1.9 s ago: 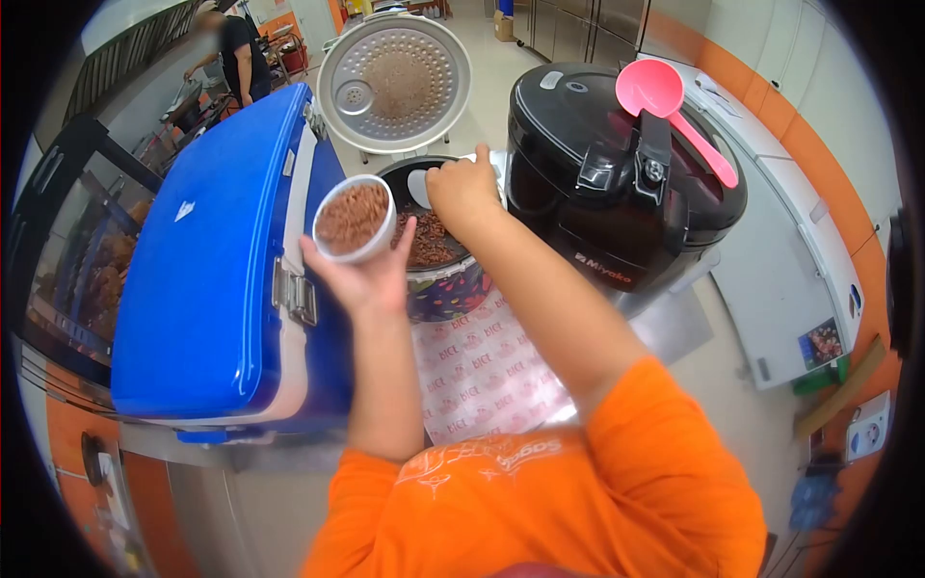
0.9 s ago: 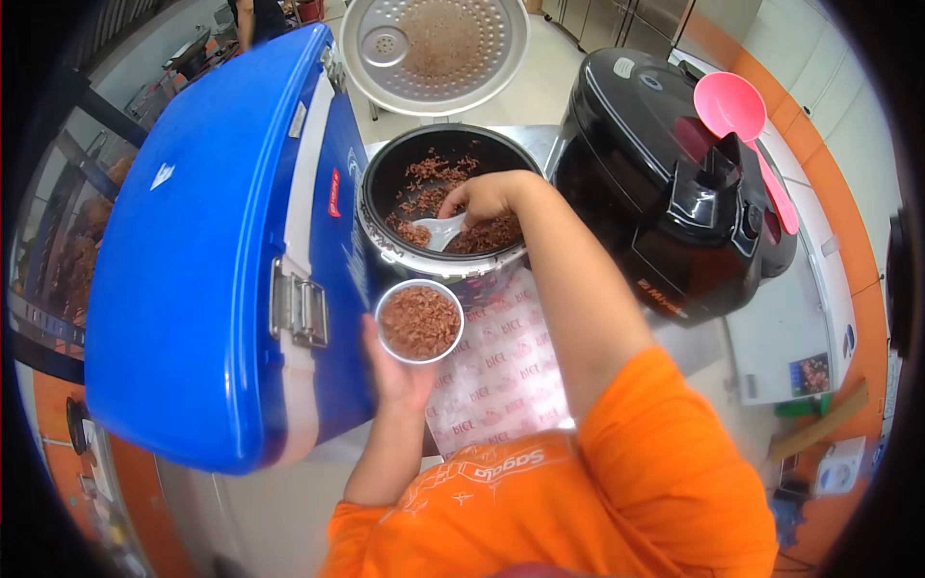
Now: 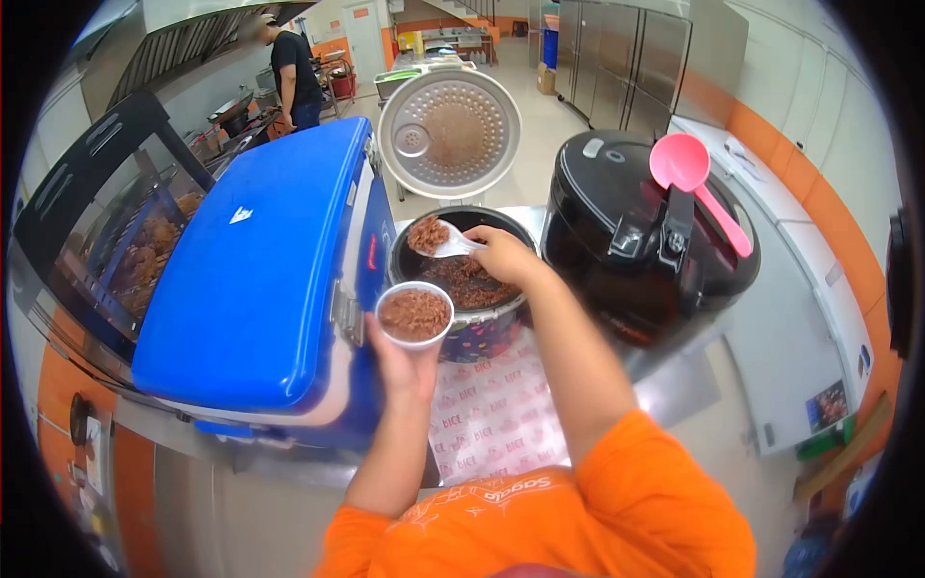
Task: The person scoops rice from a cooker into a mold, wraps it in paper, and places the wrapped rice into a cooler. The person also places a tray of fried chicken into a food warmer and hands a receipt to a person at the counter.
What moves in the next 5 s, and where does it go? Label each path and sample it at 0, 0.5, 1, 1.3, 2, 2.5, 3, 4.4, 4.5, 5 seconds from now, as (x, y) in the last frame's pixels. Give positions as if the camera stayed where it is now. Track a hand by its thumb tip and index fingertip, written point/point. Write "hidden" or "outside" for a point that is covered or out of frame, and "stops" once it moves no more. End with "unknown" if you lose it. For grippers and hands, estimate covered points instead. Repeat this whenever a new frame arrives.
small white bowl mold: (415, 315) (441, 235) (444, 239) (437, 242) (434, 250) (482, 377) (494, 412) (659, 398) stops
white rice paddle: (451, 241) (476, 195) (469, 206) (466, 218) (466, 210) (465, 296) stops
white wrapping paper with pink RICE print: (494, 409) (494, 409) (494, 409) (494, 409) (494, 409) (494, 409) (494, 409) (503, 426) (502, 432) (498, 439)
left hand: (364, 314)/(402, 292) (392, 232)/(425, 216) (384, 238)/(430, 213) (375, 242)/(423, 215) (372, 254)/(421, 226) (430, 363)/(473, 346) (512, 488)/(523, 468) (499, 482)/(500, 479) (497, 501)/(500, 496) (447, 456)/(445, 444)
right hand: (471, 254)/(464, 239) (509, 235)/(501, 202) (493, 234)/(488, 218) (495, 250)/(489, 230) (495, 255)/(494, 226) (520, 352)/(498, 344) (495, 426)/(489, 396) (543, 467)/(545, 452) (544, 465)/(543, 448) (540, 419)/(540, 415)

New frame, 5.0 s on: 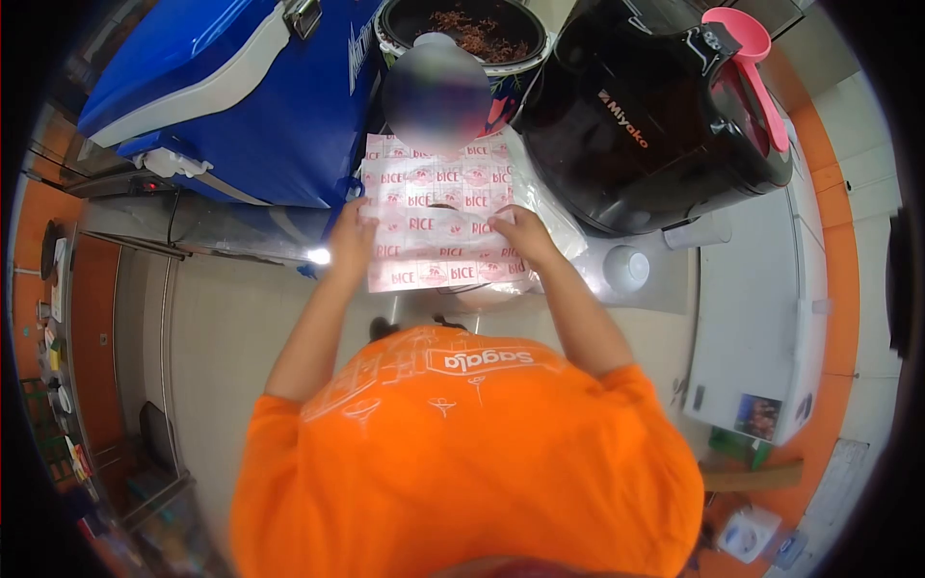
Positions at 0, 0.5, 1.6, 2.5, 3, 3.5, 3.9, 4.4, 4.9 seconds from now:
small white bowl mold: (626, 267) (626, 267) (626, 267) (626, 267) (626, 267) (626, 267) (628, 263) (611, 271) (392, 179)
white wrapping paper with pink RICE print: (439, 231) (433, 222) (445, 240) (451, 235) (443, 229) (463, 167) hidden outside outside
left hand: (375, 228)/(377, 215) (456, 285)/(462, 241) (415, 255)/(429, 242) (419, 255)/(420, 235) (414, 249)/(420, 236) (492, 238)/(430, 113) unknown
right hand: (493, 222)/(494, 220) (452, 174)/(450, 155) (471, 247)/(446, 233) (484, 228)/(484, 219) (432, 248)/(462, 213) (472, 198)/(465, 135) (616, 271)/(632, 247) (645, 275)/(633, 246) (447, 50)/(450, 36)

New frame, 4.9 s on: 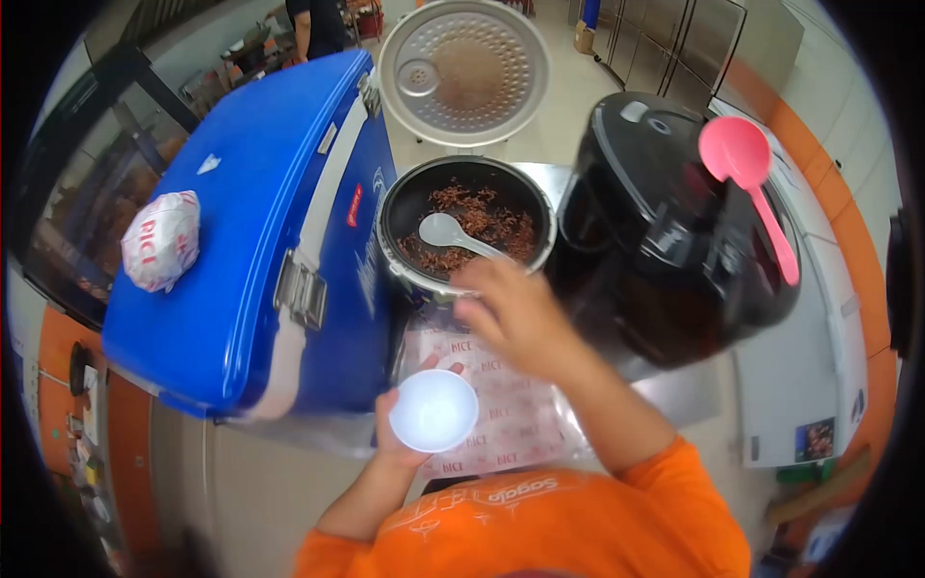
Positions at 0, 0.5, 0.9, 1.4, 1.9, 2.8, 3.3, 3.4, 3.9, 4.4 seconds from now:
small white bowl mold: (434, 410) (459, 388) (464, 370) (455, 361) (460, 365) (454, 347) (455, 348) (449, 343) (427, 285) (435, 173)
white rice paddle: (457, 236) (448, 220) (496, 227) (471, 226) (452, 243) (463, 212) (464, 252) (469, 252) (477, 213) (474, 209)
left hand: (387, 384)/(438, 355) (429, 355)/(447, 332) (435, 343)/(422, 307) (434, 339)/(411, 297) (438, 339)/(418, 298) (429, 327)/(406, 290) (425, 324)/(412, 290) (416, 321)/(413, 292) (363, 268)/(392, 253) (399, 141)/(415, 143)
right hand: (464, 309)/(463, 284) (481, 225)/(476, 220) (495, 202)/(500, 202) (499, 212)/(496, 213) (466, 239)/(456, 238) (483, 212)/(474, 209) (476, 251)/(465, 250) (480, 251)/(469, 249) (502, 220)/(494, 212) (484, 174)/(486, 152)

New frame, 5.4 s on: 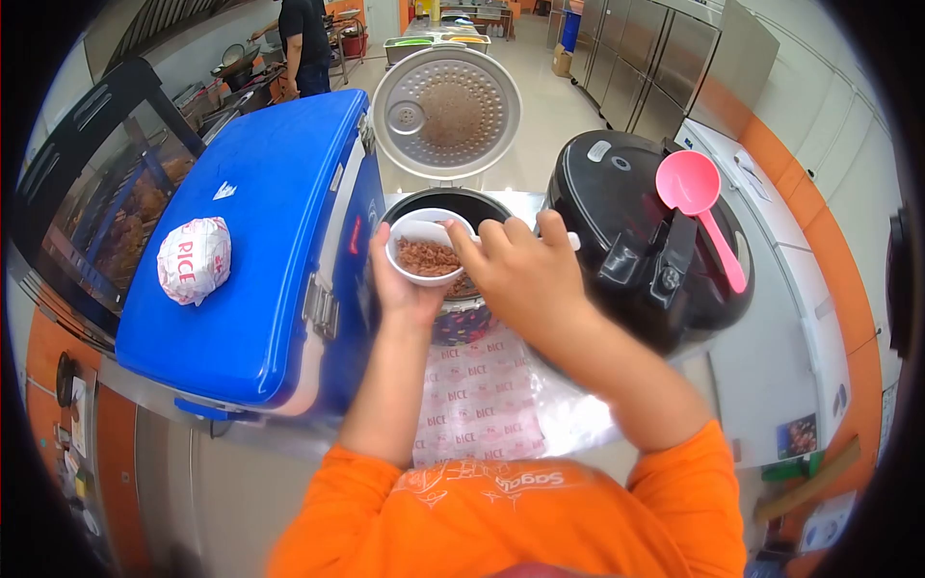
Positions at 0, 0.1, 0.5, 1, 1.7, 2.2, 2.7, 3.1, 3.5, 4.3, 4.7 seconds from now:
small white bowl mold: (431, 249) (426, 251) (416, 269) (411, 362) (415, 351) (410, 348) (414, 348) (407, 346) (411, 254) (413, 274) (412, 355)
white rice paddle: (454, 231) (443, 219) (420, 258) (474, 244) (431, 279) (463, 244) (429, 277) (428, 260) (436, 204) (462, 186) (466, 268)
left hand: (378, 224)/(422, 209) (373, 228)/(416, 212) (364, 257)/(408, 239) (370, 334)/(406, 321) (375, 328)/(399, 309) (370, 327)/(395, 311) (373, 326)/(400, 311) (364, 330)/(395, 315) (364, 248)/(395, 229) (359, 271)/(397, 247) (371, 337)/(400, 320)
right hand: (487, 251)/(471, 221) (487, 246)/(470, 213) (472, 263)/(453, 236) (483, 225)/(486, 227) (461, 273)/(459, 278) (479, 242)/(476, 238) (459, 287)/(453, 284) (457, 263)/(452, 269) (468, 214)/(466, 202) (488, 211)/(491, 201) (471, 248)/(471, 251)

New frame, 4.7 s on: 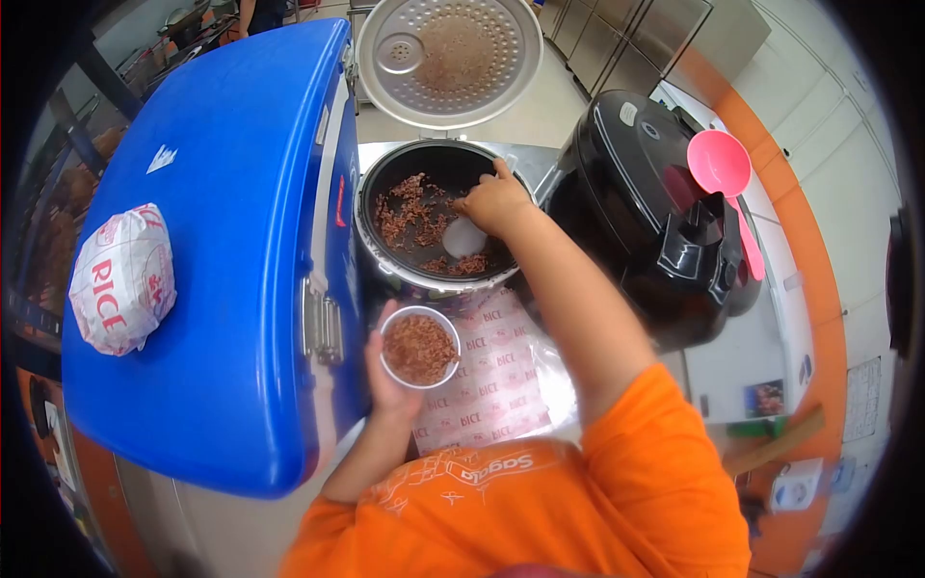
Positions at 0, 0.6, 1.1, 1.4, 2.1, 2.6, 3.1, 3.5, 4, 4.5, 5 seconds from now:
small white bowl mold: (419, 347) (427, 340) (427, 341) (425, 342) (424, 341) (426, 342) (428, 344) (429, 346) (425, 304) (435, 164) (458, 196)
white rice paddle: (467, 234) (447, 252) (426, 226) (446, 191) (435, 228) (467, 223) (427, 250) (418, 216) (434, 178) (478, 129) (533, 153)
left hand: (368, 331)/(397, 303) (383, 321)/(399, 295) stops
right hand: (474, 212)/(471, 213) (470, 238)/(449, 238) (450, 226)/(444, 227) (472, 197)/(468, 191) (457, 228)/(453, 226) (478, 203)/(480, 203) (447, 241)/(444, 243) (439, 218)/(433, 220) (464, 183)/(456, 192) (515, 157)/(517, 139) (570, 200)/(572, 177)

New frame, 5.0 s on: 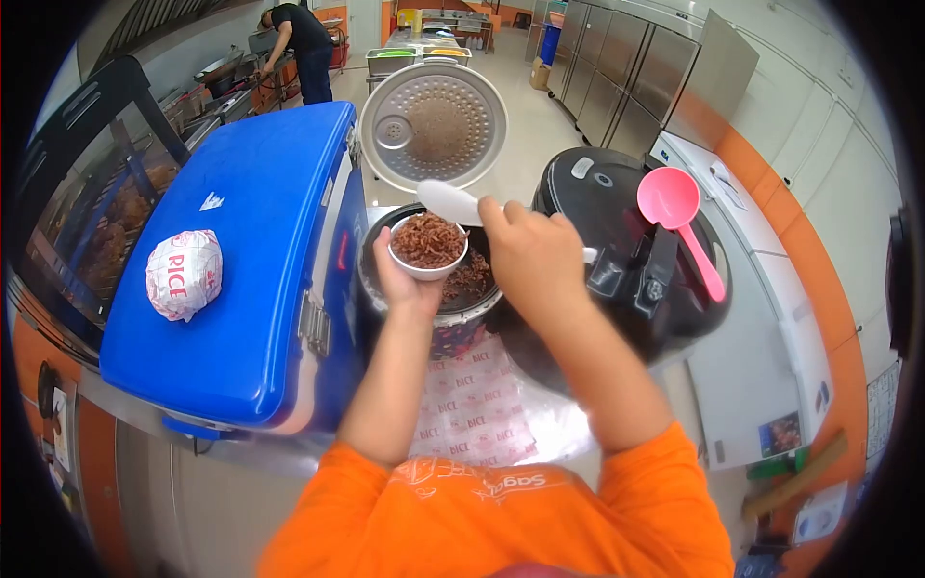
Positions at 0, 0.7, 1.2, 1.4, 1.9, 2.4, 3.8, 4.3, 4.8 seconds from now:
small white bowl mold: (428, 246) (421, 245) (422, 248) (422, 245) (427, 247) (412, 399) (393, 280) (416, 233) (411, 240)
white rice paddle: (462, 208) (454, 209) (443, 224) (449, 213) (419, 239) (452, 251) (431, 209) (467, 197) (441, 229)
left hand: (383, 230)/(419, 214) (375, 233)/(409, 213) (377, 232)/(412, 213) (376, 232)/(413, 213) (371, 231)/(417, 213) (369, 372)/(412, 368) (344, 274)/(370, 255) (367, 224)/(400, 208) (372, 225)/(407, 209)
right hand: (494, 240)/(493, 223) (490, 240)/(489, 218) (483, 248)/(479, 224) (481, 249)/(473, 209) (467, 271)/(454, 229) (469, 248)/(469, 244) (456, 219)/(457, 214) (487, 225)/(489, 199) (462, 257)/(463, 253)

